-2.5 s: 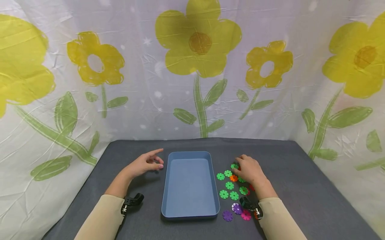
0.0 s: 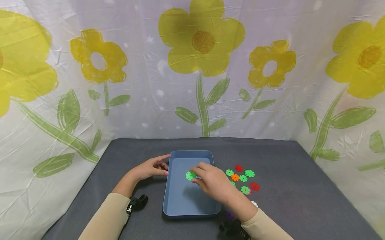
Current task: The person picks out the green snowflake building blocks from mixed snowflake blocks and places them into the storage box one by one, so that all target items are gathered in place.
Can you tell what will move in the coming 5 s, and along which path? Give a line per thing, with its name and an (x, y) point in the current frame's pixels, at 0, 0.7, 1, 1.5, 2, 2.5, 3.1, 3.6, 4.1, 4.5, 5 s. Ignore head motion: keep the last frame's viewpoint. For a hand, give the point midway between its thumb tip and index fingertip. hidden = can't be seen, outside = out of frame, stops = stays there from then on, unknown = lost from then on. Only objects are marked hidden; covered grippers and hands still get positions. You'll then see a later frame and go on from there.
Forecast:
green snowflake block: (191, 175) (176, 206) (174, 211) stops
green snowflake block: (229, 173) (229, 173) (229, 173) (229, 173) (229, 173) (229, 173) (229, 173) (229, 171) (229, 160) (219, 157) (194, 164)
right hand: (186, 176) (171, 204) (171, 205) (185, 183) (205, 163) (223, 155) (223, 168) (225, 172) (224, 161) (214, 157) (189, 166)

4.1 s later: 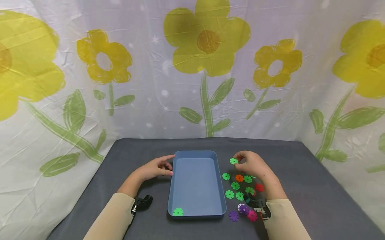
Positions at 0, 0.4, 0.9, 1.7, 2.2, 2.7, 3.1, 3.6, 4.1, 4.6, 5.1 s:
green snowflake block: (234, 161) (223, 157) (198, 164) (179, 196) (179, 200) stops
right hand: (229, 161) (218, 157) (194, 166) (175, 195) (176, 198) (184, 179) (197, 166) (213, 157) (221, 161) (221, 175) (222, 174)

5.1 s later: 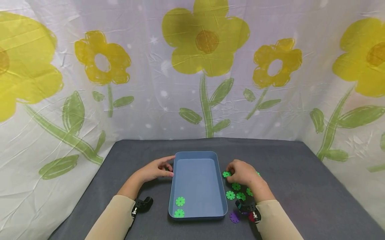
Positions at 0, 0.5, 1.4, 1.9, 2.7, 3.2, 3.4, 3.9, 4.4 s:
green snowflake block: (226, 174) (225, 165) (196, 166) (187, 183) (183, 192) stops
right hand: (222, 174) (221, 166) (192, 167) (183, 182) (183, 184) (194, 170) (202, 164) (226, 152) (246, 155)

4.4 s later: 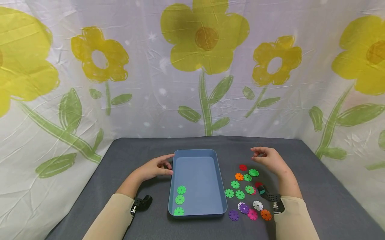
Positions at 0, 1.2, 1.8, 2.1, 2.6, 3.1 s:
green snowflake block: (253, 172) (253, 173) (253, 170) (251, 159) (235, 148) (209, 144)
right hand: (245, 154) (249, 173) (248, 170) (246, 161) (231, 149) (205, 145)

